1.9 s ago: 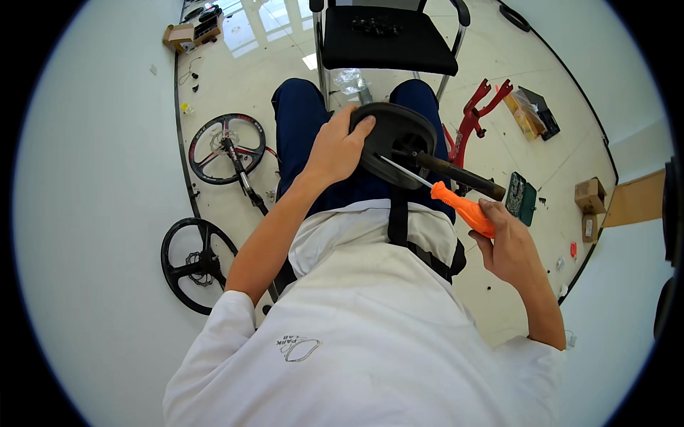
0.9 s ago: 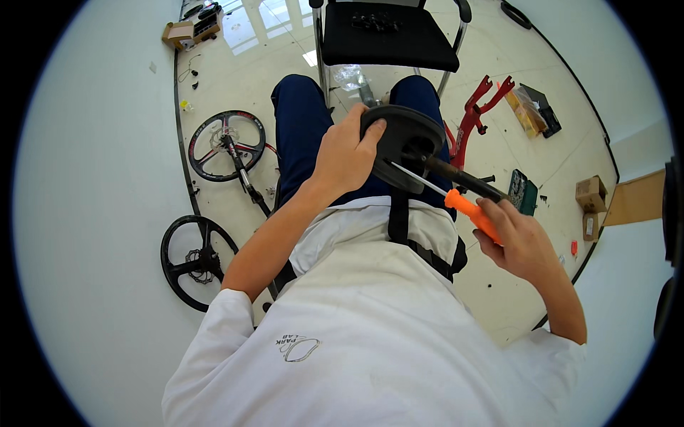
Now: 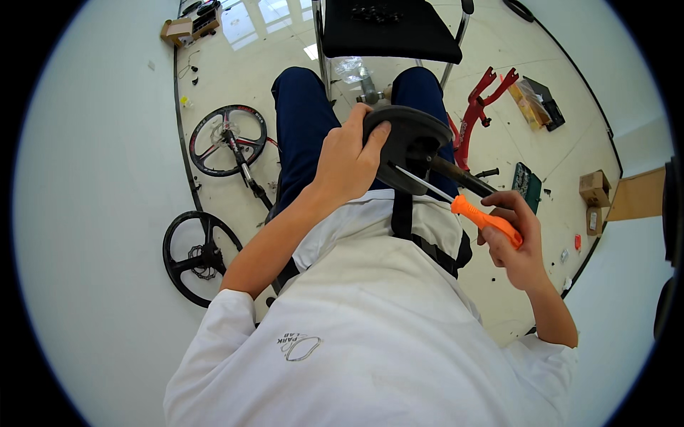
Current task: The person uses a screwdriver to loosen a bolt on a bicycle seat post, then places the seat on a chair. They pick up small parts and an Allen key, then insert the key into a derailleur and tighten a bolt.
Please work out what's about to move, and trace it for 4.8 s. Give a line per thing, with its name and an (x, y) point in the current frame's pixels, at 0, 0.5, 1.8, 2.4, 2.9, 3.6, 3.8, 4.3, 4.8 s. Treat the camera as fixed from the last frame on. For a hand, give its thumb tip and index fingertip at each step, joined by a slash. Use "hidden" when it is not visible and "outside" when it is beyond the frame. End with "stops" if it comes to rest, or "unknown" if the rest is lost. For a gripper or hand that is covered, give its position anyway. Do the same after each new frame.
black bicycle seat with post: (409, 148) (405, 149) (376, 130) stops
orange-handled screwdriver: (477, 216) (468, 218) (480, 194) (478, 194) (478, 176) (480, 157) (479, 148) (473, 127) (467, 125)
left hand: (386, 123)/(377, 123) (382, 125)/(374, 123) (335, 104)/(341, 111) (335, 106)/(341, 114) (335, 105)/(340, 114) (335, 107)/(336, 118) stops
right hand: (485, 231)/(485, 203) (468, 230)/(466, 207) (483, 204)/(481, 186) (481, 202)/(479, 185) (485, 181)/(479, 165) (499, 161)/(501, 151) (497, 143)/(503, 143) (488, 113)/(486, 105) (476, 113)/(486, 116)

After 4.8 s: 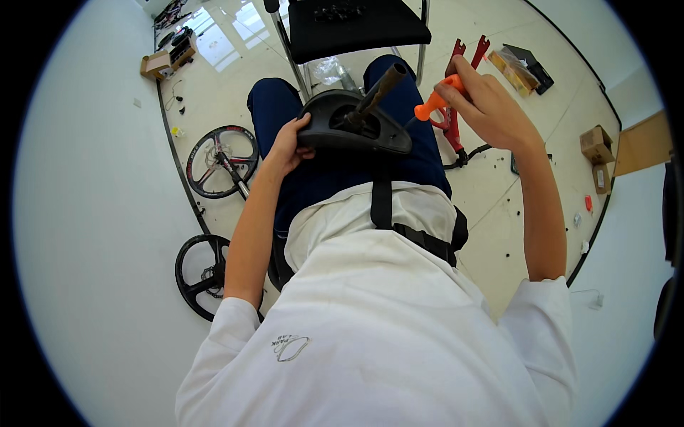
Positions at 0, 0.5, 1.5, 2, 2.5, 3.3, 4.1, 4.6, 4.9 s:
orange-handled screwdriver: (434, 102) (434, 111) (445, 115) (443, 115) (442, 112) (437, 111) stops
right hand: (439, 88)/(454, 89) (443, 95)/(454, 92) (459, 107)/(468, 101) (452, 102)/(465, 99) (454, 96)/(463, 97) (442, 105)/(462, 100) (442, 91)/(450, 85) (450, 93)/(458, 89) (441, 98)/(450, 88)

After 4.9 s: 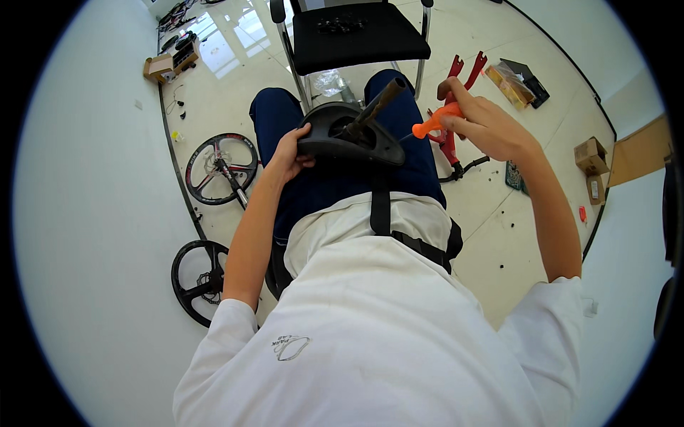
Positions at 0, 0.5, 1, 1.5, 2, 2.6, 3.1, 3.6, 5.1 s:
black bicycle seat with post: (349, 135) (349, 134) (346, 134) (334, 90) (314, 43) outside (414, 40) (393, 2) (340, 4)
orange-handled screwdriver: (433, 123) (433, 121) (440, 132) (446, 82) (409, 37) (375, 22) stops
left hand: (308, 123)/(308, 136) (307, 123)/(308, 136) (305, 124)/(304, 136) (301, 106)/(308, 105) (289, 72)/(278, 57) (280, 19)/(261, 1) (264, 95)/(265, 96) (288, 90)/(289, 91) (324, 39)/(326, 47)
right hand: (439, 111)/(448, 101) (441, 113)/(453, 101) (447, 119)/(468, 132) (455, 77)/(447, 89) (413, 32)/(416, 39) (362, 8)/(369, 16) (397, 61)/(407, 67) (386, 30)/(392, 33) (342, 30)/(330, 38)

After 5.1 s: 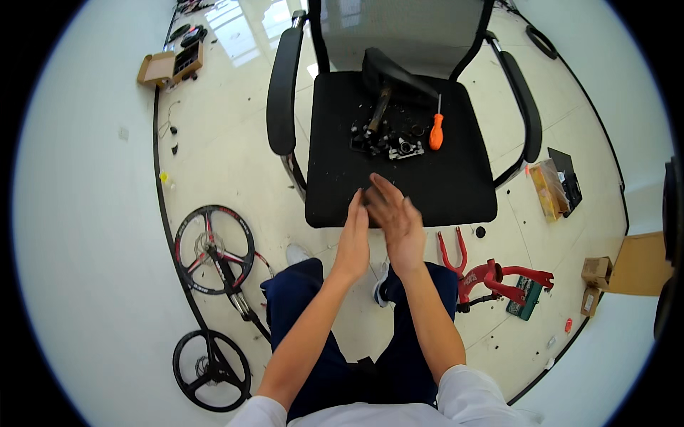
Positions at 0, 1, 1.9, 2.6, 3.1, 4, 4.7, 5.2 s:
bunch of black brake calipers: (387, 143) (375, 183) (403, 163) (397, 160) (437, 156) (429, 157) (440, 155) (440, 155)
black Allen keys: hidden hidden (362, 149) (362, 149) (383, 156) (373, 158) stops
small silver bolt: hidden hidden hidden hidden hidden (383, 134) (391, 146) (363, 135)
left hand: (362, 205)/(361, 190) (372, 185)/(360, 171) (389, 177)/(379, 162) (363, 151)/(366, 153) (371, 145)/(364, 136) (381, 160)/(381, 150) (384, 149)/(387, 140) (363, 135)/(362, 131)
right hand: (395, 196)/(371, 181) (397, 164)/(396, 162) (420, 147)/(417, 138) (385, 187)/(392, 142) (440, 147)/(443, 140) (426, 163)/(433, 148) (411, 138)/(412, 135) (386, 145)/(387, 139)

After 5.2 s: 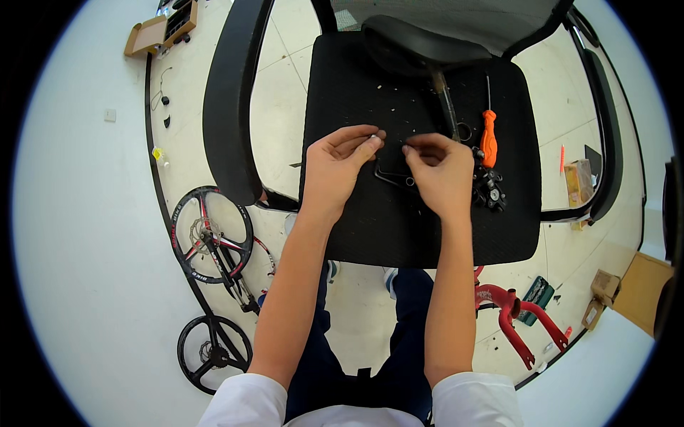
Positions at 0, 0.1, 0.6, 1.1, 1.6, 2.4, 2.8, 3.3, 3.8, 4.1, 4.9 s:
small silver bolt: (377, 137) (381, 136) (380, 140) (380, 145) (384, 140) (371, 148) (365, 148) (369, 144) (372, 140) stops
small silver nut: (405, 146) (400, 136) (385, 140) (386, 146) (389, 140) (378, 147) (377, 148) (376, 141) (375, 135) (370, 137) (377, 134)
left hand: (377, 139)/(376, 129) (377, 139)/(377, 128) (378, 143)/(380, 135) (374, 137)/(382, 146) (377, 144)/(379, 135) (370, 154)/(367, 141) (370, 156)/(364, 141) (378, 154)/(373, 143) (374, 149)/(370, 141) (373, 151)/(366, 142) (372, 145)/(368, 133)
right hand: (410, 152)/(412, 142) (402, 144)/(401, 130) (389, 145)/(389, 136) (392, 150)/(388, 138) (392, 146)/(390, 137) (388, 150)/(383, 142) (387, 146)/(381, 145) (385, 135)/(385, 146) (438, 124)/(402, 131) (434, 130)/(398, 131) (392, 137)/(383, 140)

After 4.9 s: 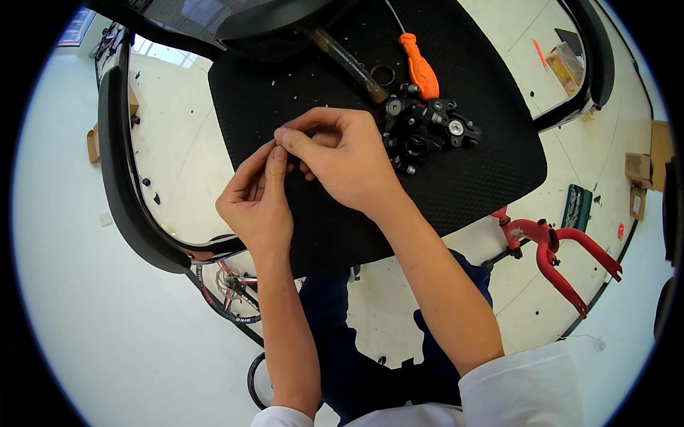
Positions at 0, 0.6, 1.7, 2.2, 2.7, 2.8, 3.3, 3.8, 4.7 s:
small silver bolt: (276, 143) (277, 139) (284, 143) (288, 147) (294, 148) (299, 150) (299, 151) (301, 148) (307, 145)
small silver nut: (276, 139) (278, 134) (287, 138) (291, 144) (296, 147) (301, 149) (300, 151) (302, 147) (309, 144)
left hand: (280, 151)/(273, 141) (277, 148)/(268, 138) (284, 153)/(279, 144) (288, 156)/(282, 146) (288, 158)/(285, 146) (292, 159)/(288, 147) (294, 158)/(288, 148) (297, 158)/(290, 146) (301, 157)/(295, 146)
right hand: (285, 135)/(285, 141) (323, 93)/(289, 136) (289, 143)/(287, 141) (291, 133)/(306, 147) (291, 136)/(303, 153) (293, 133)/(308, 156) (293, 134)/(304, 163) (298, 131)/(303, 156) (302, 126)/(309, 154)

